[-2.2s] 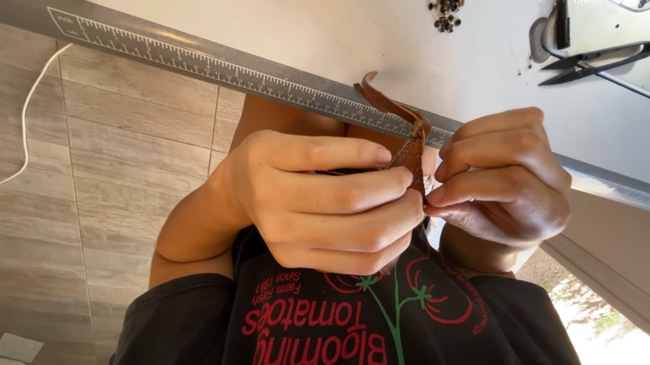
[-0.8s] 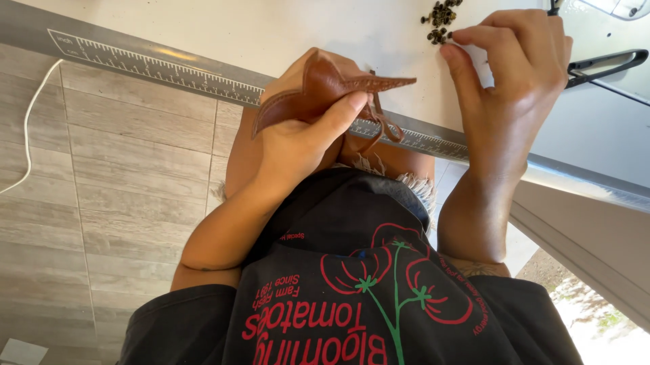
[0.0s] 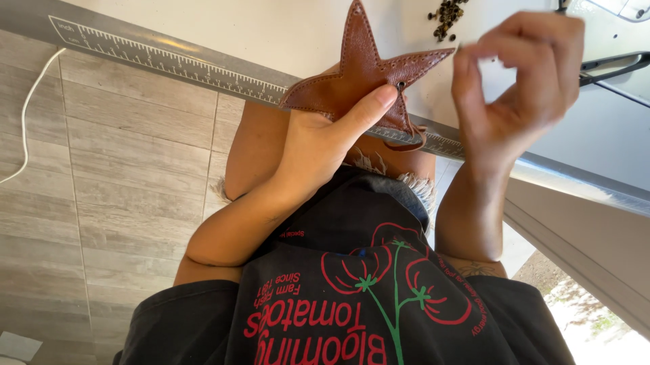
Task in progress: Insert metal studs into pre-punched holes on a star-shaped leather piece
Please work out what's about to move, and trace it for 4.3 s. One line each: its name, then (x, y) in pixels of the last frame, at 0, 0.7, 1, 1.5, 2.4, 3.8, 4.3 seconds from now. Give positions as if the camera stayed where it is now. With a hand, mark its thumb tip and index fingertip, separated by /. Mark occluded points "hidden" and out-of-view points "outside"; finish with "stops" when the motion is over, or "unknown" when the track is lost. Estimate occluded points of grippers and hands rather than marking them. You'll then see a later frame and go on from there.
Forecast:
brown leather star: (361, 83) (379, 102) (384, 104) (391, 106) (356, 67) (369, 71) (375, 78)
metal stud post: (460, 46) (423, 106) (423, 108) (415, 93) (399, 63) (408, 67) (420, 73)
metal stud post: hidden hidden hidden hidden hidden (416, 61) (427, 69)
left hand: (391, 92)/(395, 86) (406, 103)/(417, 81) (413, 108)/(429, 85) (418, 108)/(434, 84) (391, 65)/(396, 54) (389, 72)/(407, 70) (409, 81)/(415, 65)
right hand: (460, 44)/(468, 52) (433, 91)/(441, 89) (433, 98)/(465, 88) (440, 91)/(460, 86) (471, 32)/(478, 30) (484, 47)/(470, 46) (469, 74)/(478, 81)

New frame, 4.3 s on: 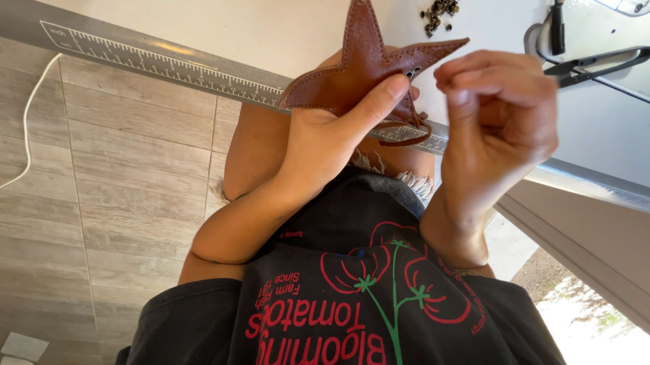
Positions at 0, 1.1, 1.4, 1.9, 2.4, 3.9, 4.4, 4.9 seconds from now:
brown leather star: (366, 79) (379, 116) (383, 120) (332, 69) (325, 59) (371, 113) stops
metal stud post: hidden hidden hidden hidden (365, 55) hidden (415, 129) (390, 95)
metal stud post: (410, 74) hidden hidden hidden (373, 48) hidden (423, 123) (397, 88)
metal stud post: (417, 70) hidden hidden hidden (380, 40) hidden (432, 118) (405, 82)
metal stud post: hidden hidden hidden hidden hidden hidden (443, 111) (413, 74)
left hand: (399, 82)/(406, 66) (415, 124)/(426, 95) (418, 122)/(431, 98) (372, 78)/(366, 74) (351, 53)/(359, 57) (400, 110)/(429, 91) (404, 110)/(437, 96) (430, 127)/(422, 113)
right hand: (458, 75)/(467, 81) (446, 112)/(477, 78) (442, 104)/(468, 96) (480, 42)/(493, 26) (454, 7)/(468, 22) (448, 101)/(475, 95) (471, 106)/(527, 69) (457, 114)/(464, 110)

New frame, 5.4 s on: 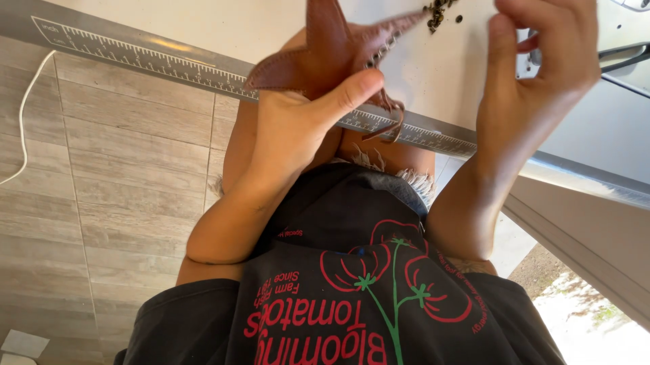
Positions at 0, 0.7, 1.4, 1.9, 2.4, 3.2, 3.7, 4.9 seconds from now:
brown leather star: (333, 61) (334, 60) (370, 98) (376, 110) (368, 83) (318, 54) (334, 70) (361, 92)
metal stud post: (371, 64) (377, 58) (415, 99) (412, 94) (410, 89) (362, 49) (377, 70) hidden
metal stud post: (377, 57) (385, 50) (424, 94) (421, 90) (419, 85) (370, 44) (386, 65) hidden
metal stud post: (384, 50) (391, 42) (433, 89) (431, 84) (429, 80) (377, 36) (394, 59) hidden
metal stud post: (391, 42) (398, 34) (441, 83) (439, 78) (437, 74) (384, 30) (402, 53) hidden
metal stud post: hidden hidden (452, 80) (449, 74) (446, 68) (391, 22) (410, 48) hidden
left hand: (376, 76)/(366, 49) (373, 69)/(378, 65) (407, 107)/(425, 68) (416, 121)/(440, 98) (398, 93)/(417, 73) (354, 55)/(350, 50) (367, 72)/(364, 43) (396, 99)/(413, 63)
right hand: (500, 14)/(493, 14) outside/(474, 16) (460, 81)/(468, 74) (460, 104)/(524, 84) (493, 70)/(511, 44) (477, 10)/(482, 7) outside/(471, 6) (437, 69)/(459, 75)

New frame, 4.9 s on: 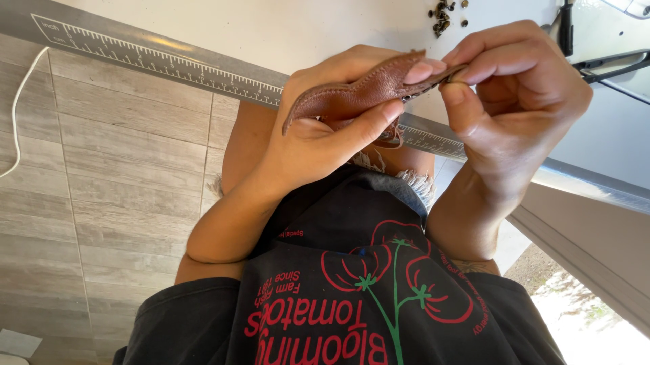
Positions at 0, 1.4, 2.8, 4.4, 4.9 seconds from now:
brown leather star: (368, 95) (367, 89) (374, 88) (367, 71) (367, 71)
left hand: (404, 104)/(422, 68) (408, 106)/(394, 72) (380, 92)/(389, 92) (401, 125)/(387, 82) (403, 133)/(386, 86)
right hand: (444, 74)/(466, 79) (447, 91)/(472, 75) (428, 97)/(426, 101) (445, 28)/(446, 47) (395, 64)/(399, 73)

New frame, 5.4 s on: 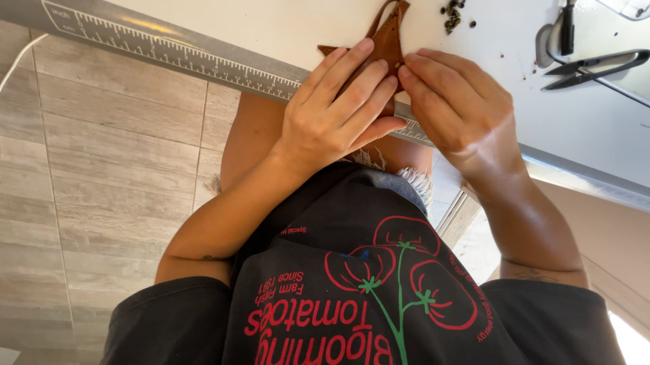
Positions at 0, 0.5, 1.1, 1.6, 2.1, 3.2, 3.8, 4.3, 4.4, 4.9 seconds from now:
brown leather star: (378, 63) (384, 65) (358, 17) (369, 44) stops
brass stud cap: (399, 66) (402, 66) (375, 18) (386, 52) stops
brass stud cap: hidden (407, 69) (381, 24) (391, 57) stops
brass stud cap: hidden hidden hidden (465, 31) (393, 57) stops
left hand: (410, 121)/(394, 78) (409, 139)/(397, 81) (381, 99)/(372, 36) (379, 113)/(388, 63) (377, 109)/(386, 64) (393, 128)/(388, 75) (395, 126)/(394, 72) stops
right hand: (407, 81)/(404, 71) (462, 21)/(464, 16) (475, 17)/(494, 3) (476, 14)/(481, 29) (398, 48)/(406, 61) (472, 23)/(475, 25) (416, 58)/(419, 63) (403, 58)/(407, 55) (405, 58)/(408, 55) (408, 51)/(409, 63)

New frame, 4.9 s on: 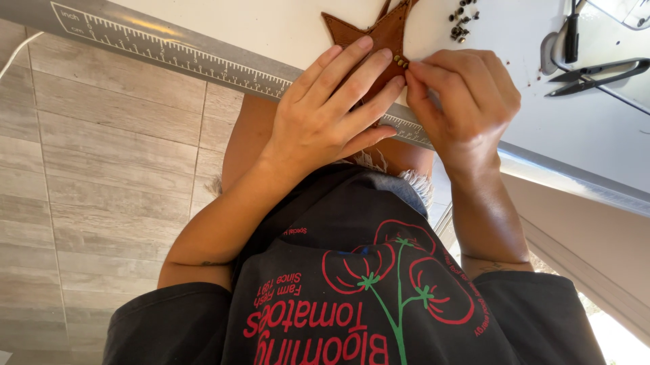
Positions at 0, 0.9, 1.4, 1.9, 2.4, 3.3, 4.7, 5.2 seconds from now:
brass stud cap: hidden hidden hidden (460, 38) (418, 68) hidden (417, 68) (417, 68)
left hand: (400, 130)/(403, 77) (403, 133)/(395, 74) (403, 134)/(398, 76) (412, 136)/(404, 78) (416, 132)/(408, 79) (414, 135)/(408, 71) (421, 133)/(412, 77) (423, 131)/(416, 79)
right hand: (416, 57)/(417, 68) (417, 64)/(419, 78) (409, 82)/(415, 76) (467, 32)/(468, 40) (424, 61)/(428, 70) (417, 79)/(423, 79) outside/(480, 15) (425, 61)/(442, 76)

